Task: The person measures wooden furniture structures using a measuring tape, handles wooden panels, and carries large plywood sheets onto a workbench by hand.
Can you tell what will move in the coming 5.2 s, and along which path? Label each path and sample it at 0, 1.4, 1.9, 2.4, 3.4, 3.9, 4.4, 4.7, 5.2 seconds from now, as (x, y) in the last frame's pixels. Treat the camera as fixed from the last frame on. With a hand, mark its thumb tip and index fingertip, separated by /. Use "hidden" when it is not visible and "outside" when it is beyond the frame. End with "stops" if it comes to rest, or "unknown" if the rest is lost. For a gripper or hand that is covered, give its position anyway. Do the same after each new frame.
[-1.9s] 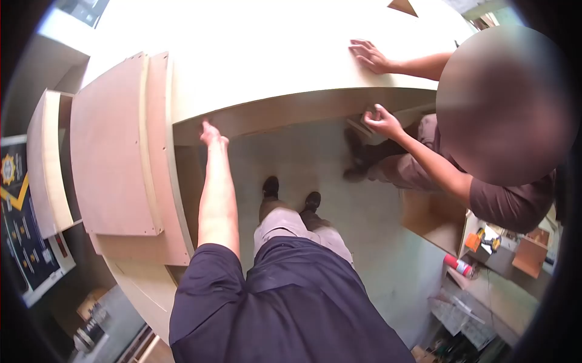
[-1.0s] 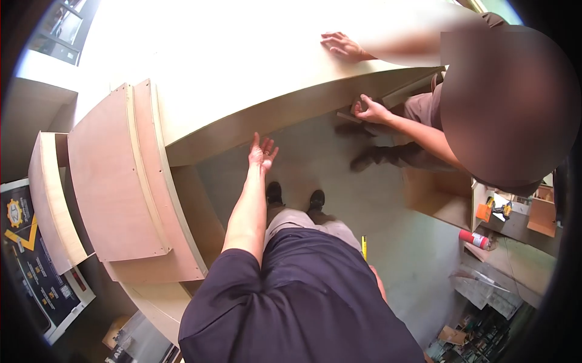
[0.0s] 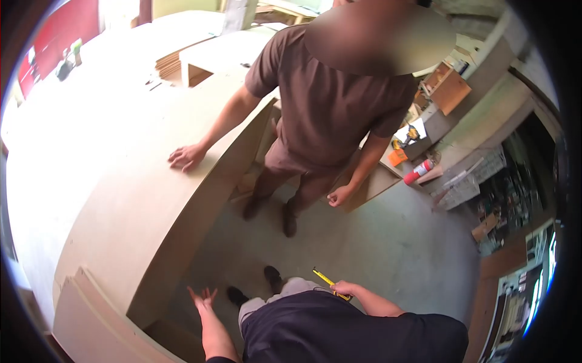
yellow measuring tape: (330, 282) (362, 321) (347, 327) (343, 316) (336, 311) (337, 317) stops
left hand: (185, 287)/(195, 292) (287, 325)/(291, 325) (301, 332)/(307, 335) (296, 352)/(294, 354) (299, 359)/(295, 359) stops
right hand: (329, 286)/(332, 292) (395, 315)/(397, 317) (387, 317)/(389, 320) (378, 317)/(380, 320) (365, 318)/(368, 321) stops

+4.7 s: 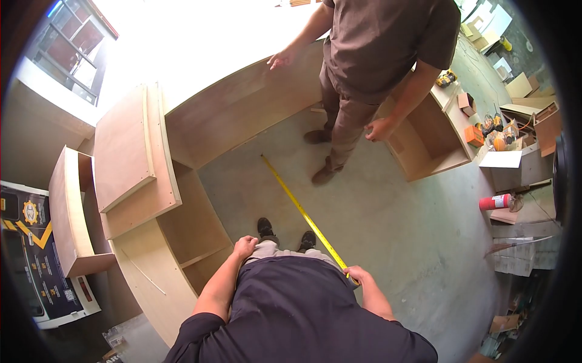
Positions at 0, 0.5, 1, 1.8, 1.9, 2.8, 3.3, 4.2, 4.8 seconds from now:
yellow measuring tape: (322, 238) (321, 235) (320, 235) (319, 234) (319, 234) (318, 236) (324, 229) (313, 202) (321, 209)
left hand: (256, 240)/(254, 242) (256, 239)/(254, 241) (256, 240)/(255, 242) (257, 240)/(255, 241) (257, 240)/(255, 241) (257, 242)/(255, 243) (206, 241)/(199, 237) (182, 269)/(168, 265) (180, 267)/(170, 265)
right hand: (344, 270)/(343, 276) (343, 268)/(342, 274) (342, 267)/(341, 274) (342, 267)/(341, 273) (341, 267)/(341, 273) (340, 268)/(340, 274) (341, 260)/(340, 266) (333, 238)/(332, 246) (357, 265)/(357, 273)

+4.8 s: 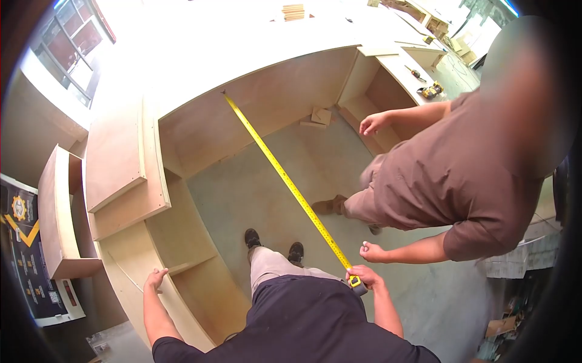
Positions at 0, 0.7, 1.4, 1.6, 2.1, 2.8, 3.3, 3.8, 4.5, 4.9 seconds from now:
yellow measuring tape: (311, 214) (328, 236) (333, 243) (332, 246) (331, 244) (304, 248) (305, 255) (301, 251) (300, 246) (298, 244)
right hand: (348, 270)/(348, 278) (340, 260)/(340, 263) (341, 267)/(341, 269) (345, 271)/(343, 271) (346, 273)/(345, 273) (336, 288)/(337, 284) (333, 288)/(337, 286) (336, 288)/(338, 288) stops

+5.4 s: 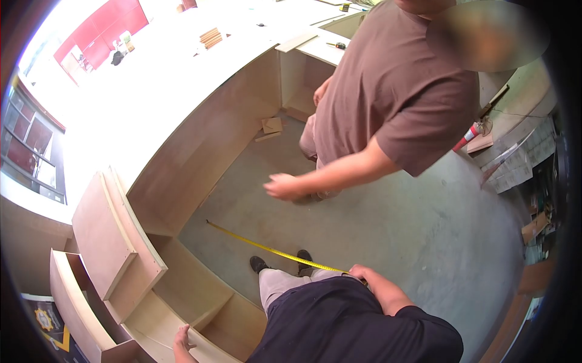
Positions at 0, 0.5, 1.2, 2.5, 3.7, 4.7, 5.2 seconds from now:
yellow measuring tape: (291, 257) (294, 260) (278, 256) (277, 255) (281, 256) (289, 257) (288, 257)

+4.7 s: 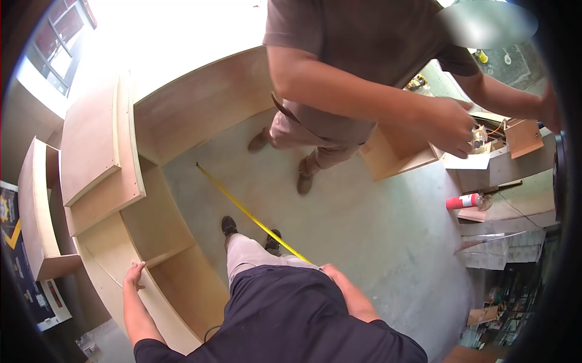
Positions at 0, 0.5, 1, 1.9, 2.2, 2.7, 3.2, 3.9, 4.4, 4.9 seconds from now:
yellow measuring tape: (269, 232) (268, 232) (267, 232) (263, 231) (263, 229) (264, 229) (262, 228) (264, 231) (263, 228) (286, 221)

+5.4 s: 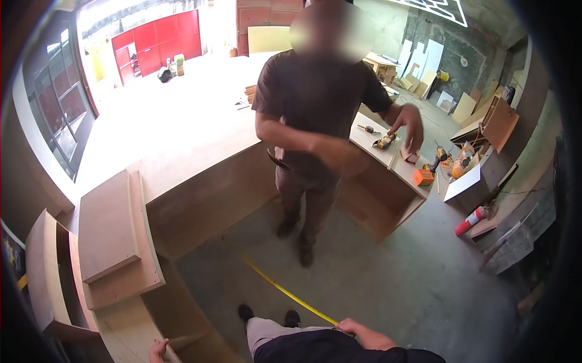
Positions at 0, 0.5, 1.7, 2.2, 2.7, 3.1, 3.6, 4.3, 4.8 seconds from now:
yellow measuring tape: (304, 304) (303, 303) hidden (315, 311) (306, 287) (288, 256) (307, 299) (310, 297) (302, 296)

